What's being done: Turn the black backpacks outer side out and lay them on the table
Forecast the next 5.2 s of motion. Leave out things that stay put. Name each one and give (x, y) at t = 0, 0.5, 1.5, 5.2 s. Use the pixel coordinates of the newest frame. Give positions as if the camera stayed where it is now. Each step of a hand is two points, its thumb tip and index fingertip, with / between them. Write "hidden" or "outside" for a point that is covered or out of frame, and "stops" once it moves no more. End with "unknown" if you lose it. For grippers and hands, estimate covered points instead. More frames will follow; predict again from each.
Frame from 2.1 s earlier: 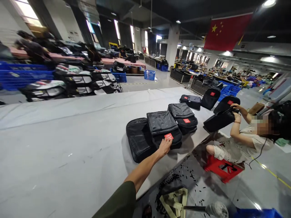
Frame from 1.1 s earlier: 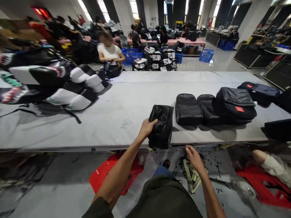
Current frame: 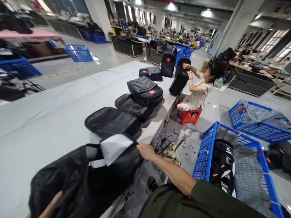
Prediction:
black backpack with white panels: (84, 179) (134, 163) (188, 135) (183, 144)
right hand: (136, 151)/(136, 156) (145, 150)/(144, 136) (201, 133)/(198, 133) (190, 124)/(193, 129)

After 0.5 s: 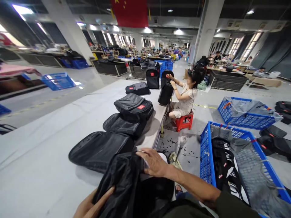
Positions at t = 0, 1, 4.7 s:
black backpack with white panels: (132, 188) (183, 142) (181, 152)
right hand: (142, 170)/(139, 155) (195, 137)/(192, 137) (184, 130)/(187, 135)

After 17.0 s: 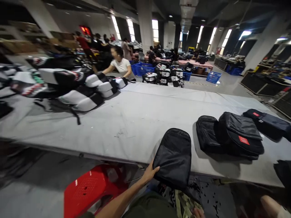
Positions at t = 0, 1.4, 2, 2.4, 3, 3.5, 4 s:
black inside-out backpack: (173, 158) (181, 143) (175, 140) (172, 141) stops

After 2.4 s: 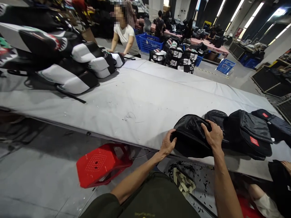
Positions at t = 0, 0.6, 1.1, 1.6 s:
left hand: (175, 138)/(176, 131) (173, 145)/(176, 139) (172, 141)/(175, 137) (176, 141)/(177, 135)

